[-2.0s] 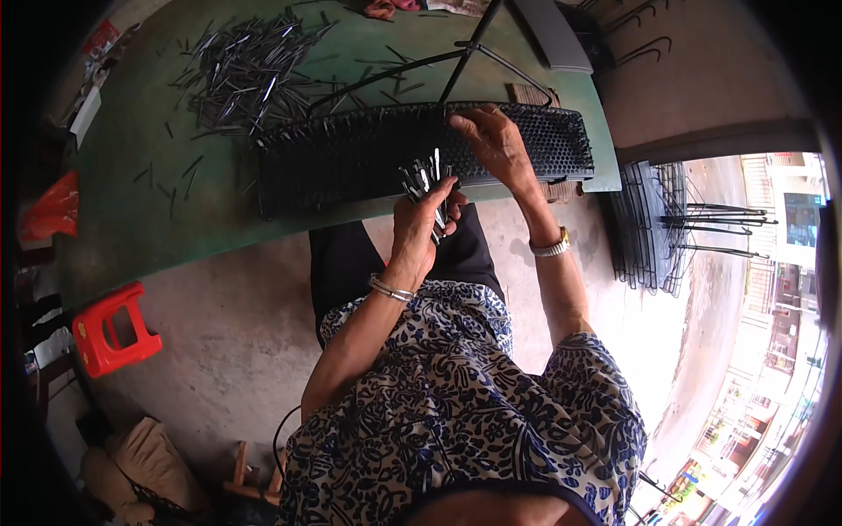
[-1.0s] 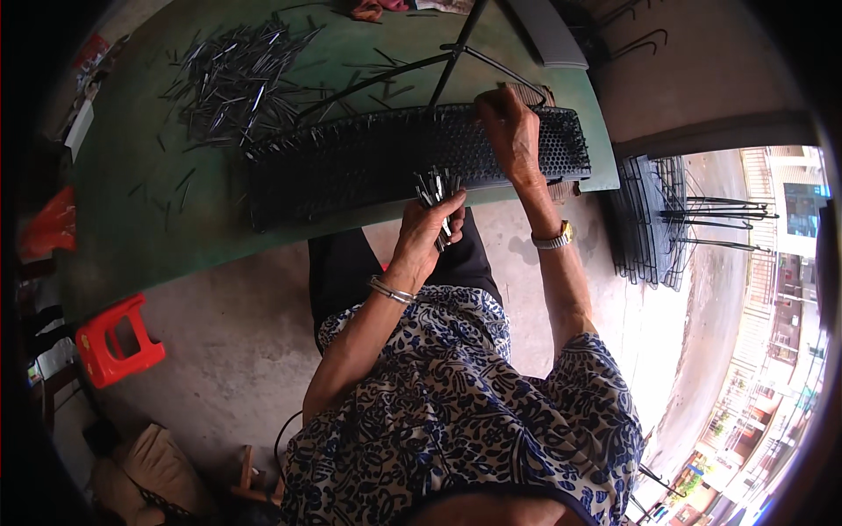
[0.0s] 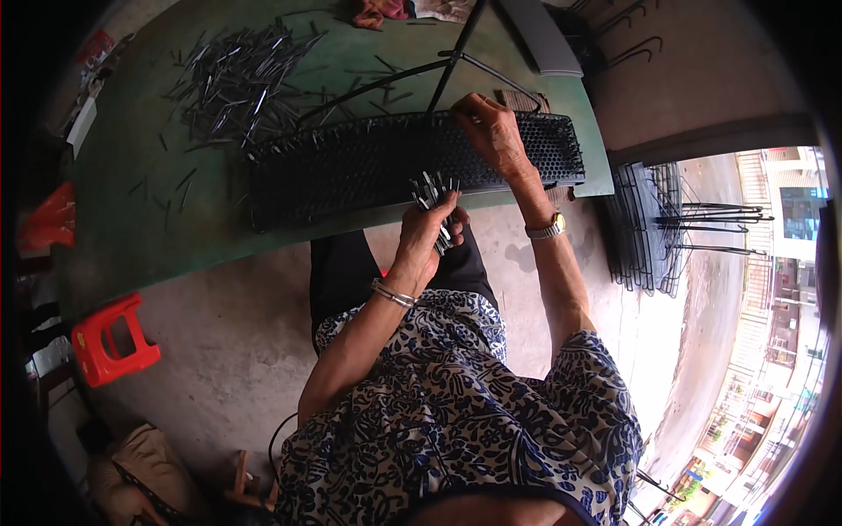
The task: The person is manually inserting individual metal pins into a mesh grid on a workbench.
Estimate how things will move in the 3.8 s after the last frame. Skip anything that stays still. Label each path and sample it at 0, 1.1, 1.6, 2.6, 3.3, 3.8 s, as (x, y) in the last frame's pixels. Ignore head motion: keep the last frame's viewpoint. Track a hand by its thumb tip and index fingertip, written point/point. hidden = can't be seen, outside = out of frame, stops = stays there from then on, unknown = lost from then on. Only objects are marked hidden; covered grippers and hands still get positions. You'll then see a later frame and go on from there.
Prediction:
bundle of dark metal pins: (435, 200) (426, 197) (431, 192) (451, 200) stops
single dark metal pin: hidden (455, 193) (458, 185) (484, 112) (477, 115) (472, 114)
left hand: (455, 192)/(460, 198) (452, 189)/(457, 191) (457, 181)/(463, 185) (469, 190)/(477, 195) (469, 195)/(481, 196) (475, 192)/(484, 200)
right hand: (460, 116)/(459, 110) (452, 182)/(448, 179) (467, 170)/(463, 173) (494, 107)/(490, 101) (486, 108)/(483, 103) (483, 117)/(480, 110)

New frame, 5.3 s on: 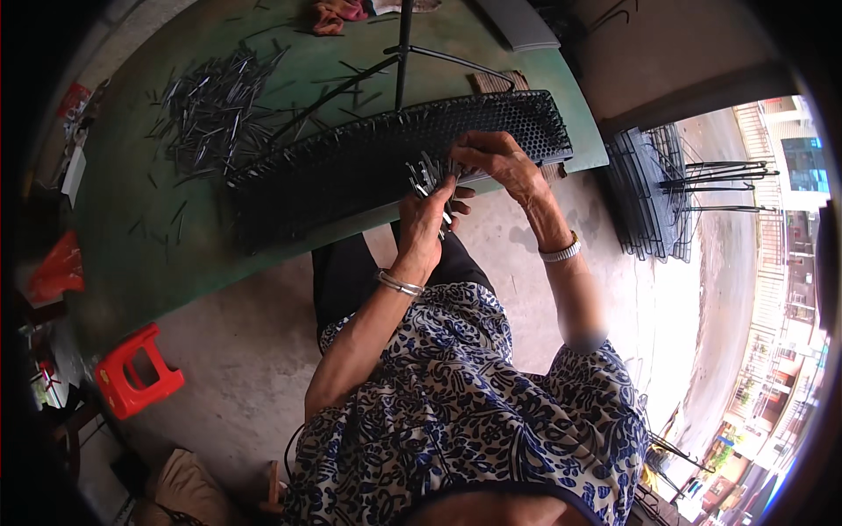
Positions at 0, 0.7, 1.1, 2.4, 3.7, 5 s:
single dark metal pin: (451, 163) (452, 160) (452, 160) (457, 102) hidden hidden
left hand: (454, 176)/(459, 180) (454, 175)/(462, 179) (452, 174)/(459, 179) (462, 177)/(467, 179) (467, 173)/(472, 174) (466, 165)/(471, 165)
right hand: (456, 155)/(453, 157) (457, 154)/(454, 152) (460, 153)/(454, 149) (465, 105)/(461, 97) (484, 94)/(486, 87) (490, 143)/(483, 142)

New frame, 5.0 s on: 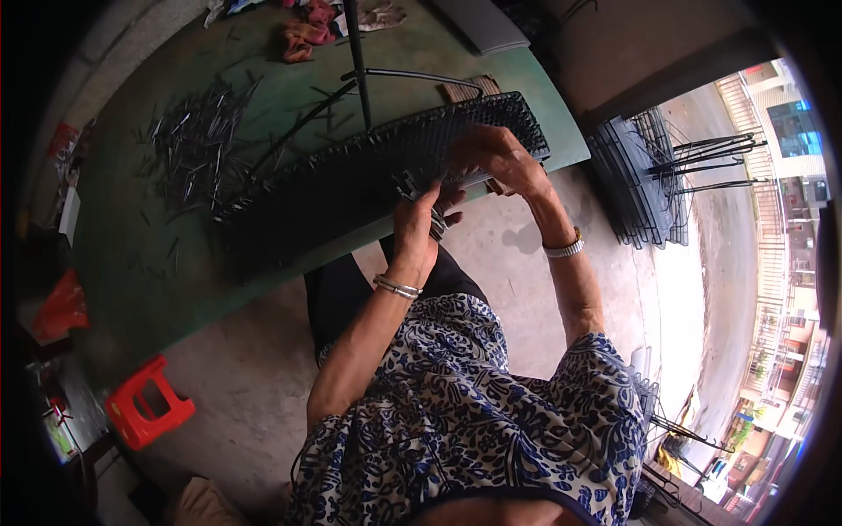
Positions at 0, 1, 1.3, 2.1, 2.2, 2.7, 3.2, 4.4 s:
bundle of dark metal pins: (420, 197) (433, 193) (429, 189) (433, 190) (436, 187) (436, 185) (434, 185) (444, 179)
single dark metal pin: (445, 171) (448, 99) (445, 110) hidden hidden hidden hidden hidden
single dark metal pin: hidden hidden hidden (487, 121) (484, 104) (464, 108) hidden hidden
single dark metal pin: hidden hidden hidden hidden hidden hidden (459, 167) (465, 109)
left hand: (440, 178)/(446, 176) (452, 182)/(456, 186) (448, 180)/(453, 181) (454, 185)/(451, 186) (457, 183)/(456, 183) (451, 179)/(456, 182) (457, 174)/(460, 184) (465, 176)/(464, 185)
right hand: (461, 153)/(454, 153) (457, 103)/(454, 95) (454, 112)/(448, 106) (486, 118)/(486, 119) (487, 103)/(488, 99) (465, 113)/(464, 107) (468, 158)/(465, 160) (469, 117)/(470, 110)

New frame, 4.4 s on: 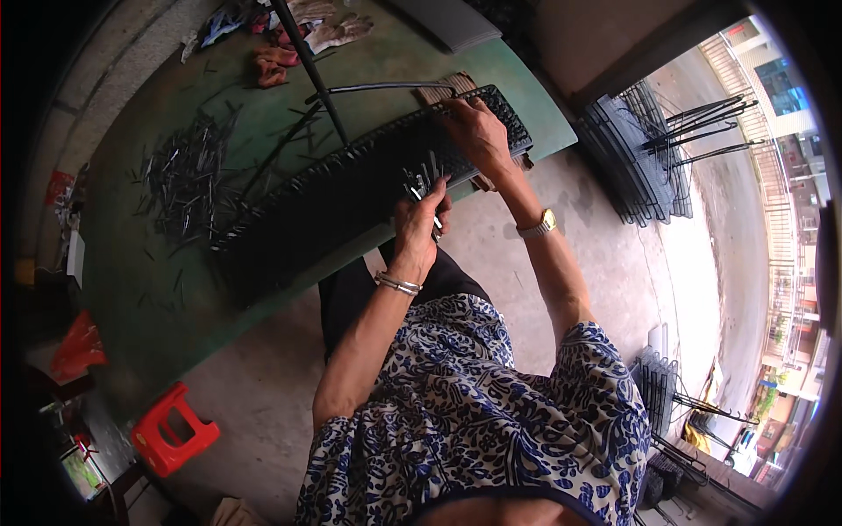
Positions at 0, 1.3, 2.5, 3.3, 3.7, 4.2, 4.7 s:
single dark metal pin: hidden hidden hidden hidden hidden (448, 145) (473, 98)
left hand: (445, 178)/(445, 187) (443, 175)/(450, 186) (445, 168)/(448, 168) (446, 162)/(453, 166) (448, 162)/(450, 169) (450, 165)/(448, 167) (451, 163)/(455, 163)
right hand: (443, 118)/(444, 110) (448, 110)/(452, 106) (453, 108)/(453, 102) (467, 94)/(471, 90) (456, 100)/(459, 97) (451, 136)/(451, 135) (476, 93)/(484, 93)

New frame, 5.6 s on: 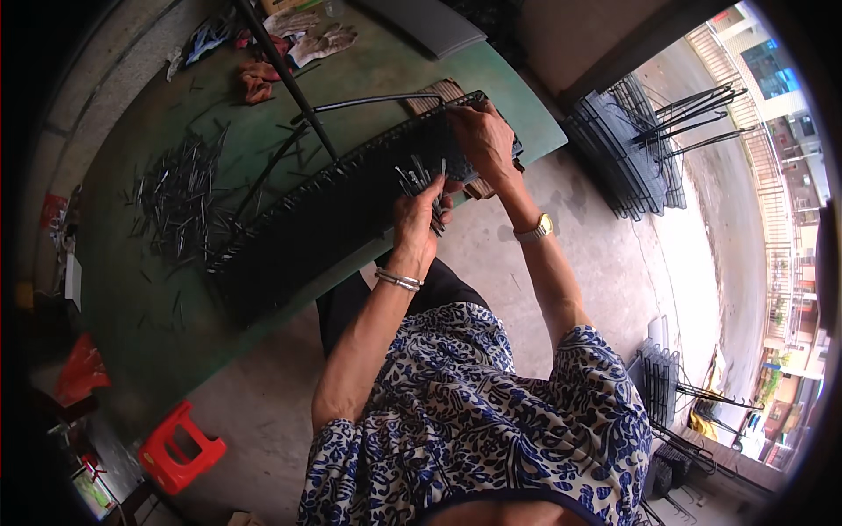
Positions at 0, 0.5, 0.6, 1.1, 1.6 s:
single dark metal pin: hidden (452, 165) (478, 130) (476, 105) (464, 102)
left hand: (444, 175)/(446, 174) (446, 173)/(449, 176) (442, 172)/(446, 174) (451, 181)/(461, 184) (450, 184)/(457, 188)
right hand: (454, 119)/(456, 117) (461, 147)/(460, 149) (478, 120)/(477, 120) (477, 104)/(481, 102) (467, 109)/(464, 100)

